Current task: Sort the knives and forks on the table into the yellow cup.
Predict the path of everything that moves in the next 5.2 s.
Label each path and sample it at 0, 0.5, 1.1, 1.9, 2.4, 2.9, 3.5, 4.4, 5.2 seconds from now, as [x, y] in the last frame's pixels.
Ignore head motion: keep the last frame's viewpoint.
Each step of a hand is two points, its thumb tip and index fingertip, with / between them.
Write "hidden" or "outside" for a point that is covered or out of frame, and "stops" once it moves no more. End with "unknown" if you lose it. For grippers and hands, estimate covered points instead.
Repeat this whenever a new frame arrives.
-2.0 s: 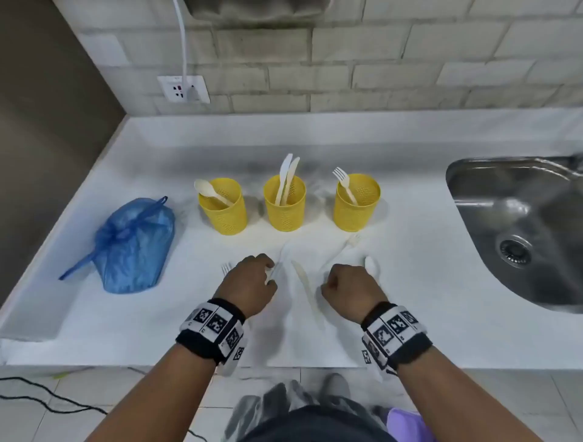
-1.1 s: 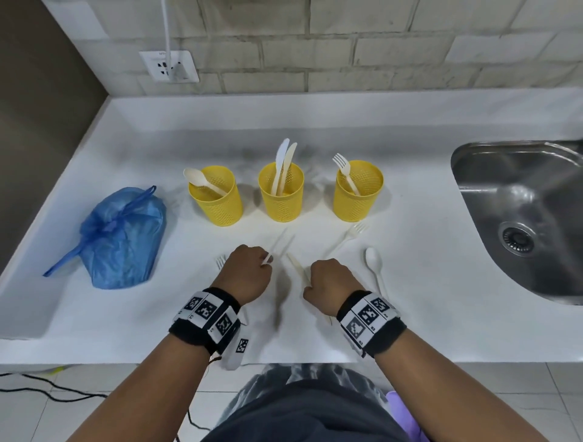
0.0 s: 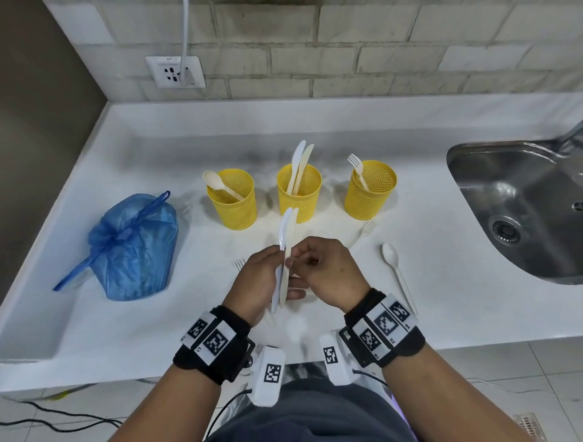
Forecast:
white plastic knife: [281, 242] [276, 236] [250, 252] [236, 244] [263, 227] [269, 226] [277, 228] [268, 227] [203, 225]
cream plastic knife: [287, 255] [280, 237] [253, 252] [240, 244] [268, 231] [273, 230] [281, 231] [271, 230] [206, 228]
white plastic fork: [240, 265] [240, 265] [240, 265] [255, 264] [296, 261] [304, 266] [304, 261] [294, 257] [239, 247]
translucent cream plastic fork: [363, 234] [363, 234] [353, 237] [360, 244] [328, 272] [313, 260] [308, 262] [296, 258] [237, 247]
white plastic spoon: [396, 271] [396, 271] [396, 271] [396, 271] [396, 271] [396, 271] [396, 271] [375, 257] [250, 156]
left hand: [284, 258]/[300, 259] [277, 254]/[286, 267] [264, 281]/[246, 278] [259, 283]/[244, 276] [293, 265]/[275, 256] [306, 263]/[280, 256] [303, 265]/[279, 262] [291, 260]/[271, 257] [236, 251]/[214, 257]
right hand: [290, 261]/[293, 263] [296, 254]/[299, 260] [350, 238]/[350, 234] [356, 251]/[364, 235] [323, 263]/[337, 241] [311, 269]/[314, 261] [318, 267]/[310, 258] [381, 266]/[386, 272] [248, 158]/[256, 152]

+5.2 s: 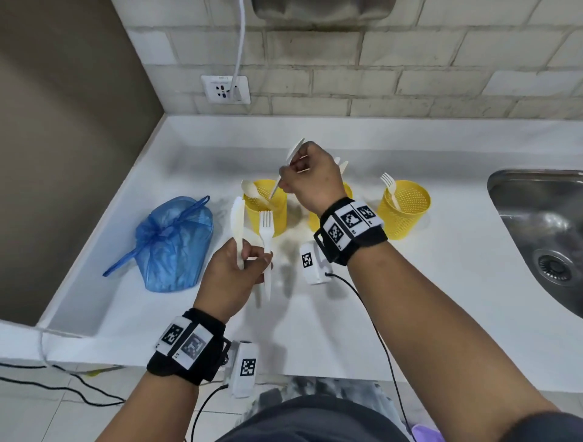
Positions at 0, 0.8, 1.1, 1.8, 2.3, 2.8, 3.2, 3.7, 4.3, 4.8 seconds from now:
white plastic knife: [237, 230] [242, 214] [272, 208] [344, 183] [385, 190] [379, 181] [356, 147] [338, 179] hidden hidden
cream plastic knife: [240, 232] [245, 217] [274, 212] [347, 186] [381, 204] [374, 193] [351, 153] [335, 181] hidden hidden
white plastic fork: [267, 253] [273, 240] [298, 238] [401, 185] [412, 180] [420, 180] [443, 155] [408, 180] [388, 189] [388, 189]
translucent cream plastic fork: [267, 253] [273, 240] [298, 238] [400, 186] [408, 180] [418, 181] [442, 156] [413, 174] [412, 184] [412, 191]
white plastic spoon: [286, 169] [255, 197] stops
left hand: [265, 257]/[244, 260] [271, 240]/[252, 243] [297, 240]/[284, 237] [340, 195]/[338, 228] [387, 199]/[380, 200] [379, 187]/[379, 178] [355, 147]/[355, 141] [334, 180]/[335, 174] [344, 191]/[340, 179] [339, 210]/[344, 205]
right hand: [284, 171]/[292, 166] [292, 187]/[278, 195] [289, 208]/[290, 219] [388, 170]/[392, 177] [396, 179]/[402, 186] [414, 159]/[409, 163] [453, 140]/[450, 132] [414, 169]/[412, 173] [432, 194]/[421, 178] [407, 215]/[398, 209]

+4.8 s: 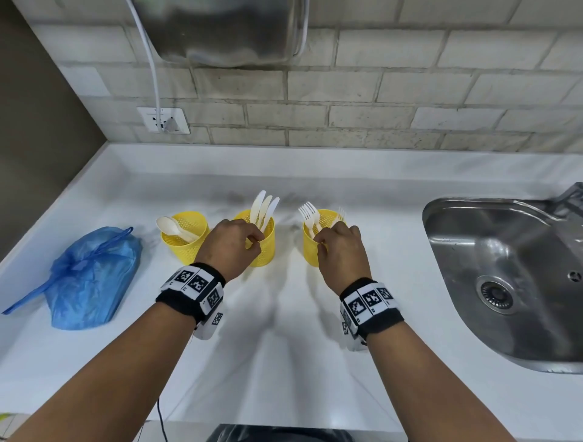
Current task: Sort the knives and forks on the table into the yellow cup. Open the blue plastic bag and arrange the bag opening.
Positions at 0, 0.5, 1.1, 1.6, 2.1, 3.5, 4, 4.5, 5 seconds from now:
blue plastic bag: [94, 278] [94, 278] [94, 278] [91, 277] [102, 287] [274, 337] [273, 328] [268, 331] [268, 335]
left hand: [256, 244]/[262, 238] [242, 279]/[240, 253] [85, 349]/[67, 322] [53, 291]/[54, 288] [71, 299]/[67, 285] [240, 328]/[219, 298] [248, 327]/[255, 302] [261, 333]/[257, 329] [250, 333]/[237, 305]
right hand: [325, 249]/[317, 242] [309, 256]/[304, 248] [172, 322]/[171, 303] [82, 283]/[112, 249] [100, 301]/[115, 281] [305, 338]/[308, 312] [291, 354]/[284, 324] [280, 338]/[278, 334] [287, 342]/[292, 313]

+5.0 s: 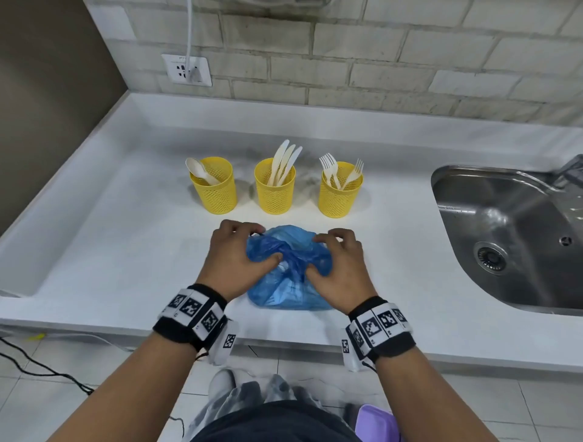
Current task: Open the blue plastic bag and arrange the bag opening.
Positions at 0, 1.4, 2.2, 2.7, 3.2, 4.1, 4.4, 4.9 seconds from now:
blue plastic bag: [289, 268] [289, 263] [282, 255] [281, 266] [285, 274] [285, 278] [284, 281] [289, 267]
bunch of white plastic cutlery: hidden [289, 258] [282, 255] [292, 268] [292, 272] [291, 269] [290, 268] [288, 273]
left hand: [277, 259]/[264, 237] [246, 207]/[254, 220] [231, 206]/[246, 217] [230, 229]/[241, 231] [248, 234]/[244, 240] [239, 244]/[218, 245] [237, 268]/[230, 276] [224, 248]/[220, 243]
right hand: [309, 269]/[312, 248] [328, 237]/[340, 234] [363, 253]/[368, 246] [349, 249]/[343, 246] [336, 262]/[337, 263] [339, 248]/[353, 252] [322, 273]/[339, 283] [360, 260]/[360, 256]

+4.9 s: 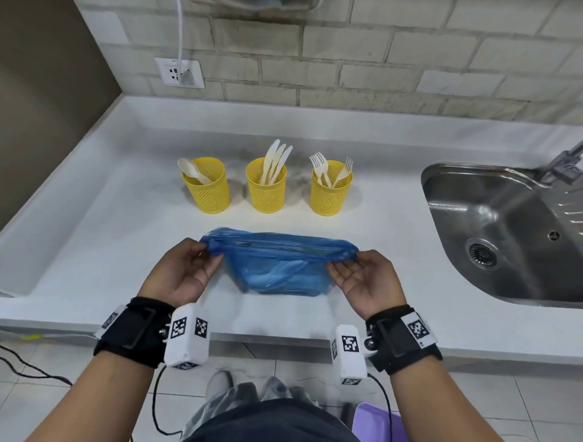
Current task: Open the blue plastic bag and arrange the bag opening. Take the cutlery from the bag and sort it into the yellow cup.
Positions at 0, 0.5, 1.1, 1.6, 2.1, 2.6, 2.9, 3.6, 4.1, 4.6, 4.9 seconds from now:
blue plastic bag: [279, 262] [281, 267] [278, 267] [276, 265] [276, 268] [277, 266] [275, 267] [273, 267] [268, 266] [270, 264] [283, 260]
bunch of white plastic cutlery: [278, 269] [283, 269] [279, 261] [277, 256] [273, 268] [276, 261] [275, 266] [273, 267] [266, 264] [264, 263] [282, 257]
left hand: [215, 245]/[211, 240] [232, 239]/[227, 244] [232, 224]/[240, 235] [226, 224]/[236, 234] [236, 269]/[220, 270] [221, 273]/[229, 257] [225, 249]/[224, 252] [218, 234]/[209, 239] [248, 284]/[232, 264] [246, 279]/[230, 253] [251, 262]/[250, 235]
right hand: [348, 255]/[348, 250] [335, 249]/[336, 252] [331, 238]/[326, 254] [334, 240]/[327, 250] [315, 269]/[328, 273] [327, 276]/[318, 263] [333, 264]/[333, 263] [330, 254]/[327, 260] [309, 267]/[315, 278] [293, 274]/[306, 278] [313, 276]/[320, 289]

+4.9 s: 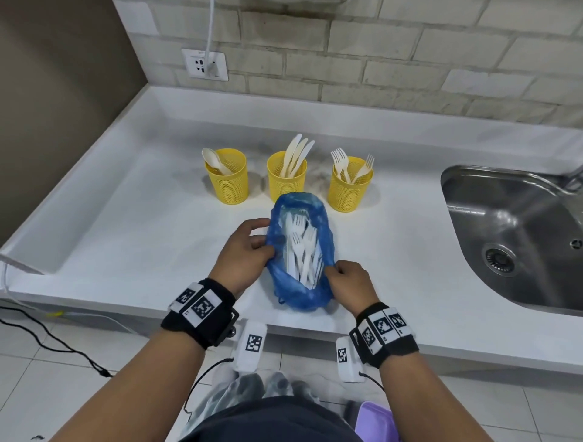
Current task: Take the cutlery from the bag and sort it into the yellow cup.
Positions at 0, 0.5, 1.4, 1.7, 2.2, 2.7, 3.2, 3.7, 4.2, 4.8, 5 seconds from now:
blue plastic bag: [301, 252] [292, 257] [295, 265] [291, 266] [296, 265] [296, 265] [296, 265] [296, 265] [296, 265] [296, 265] [302, 261]
left hand: [270, 252]/[270, 226] [264, 254]/[267, 234] [289, 261]/[266, 248] [285, 269]/[263, 270] [284, 265]/[269, 253] [284, 255]/[275, 251] [289, 255]/[284, 255] [306, 267]/[283, 255] [294, 267]/[295, 255] [287, 263]/[288, 251] [293, 255]/[293, 245]
right hand: [330, 270]/[337, 284] [322, 258]/[323, 246] [303, 260]/[314, 260] [301, 260]/[309, 252] [318, 261]/[318, 245] [317, 259]/[324, 244] [313, 262]/[304, 255] [331, 273]/[332, 279] [304, 255]/[308, 255] [295, 249]/[309, 247] [303, 246]/[328, 241]

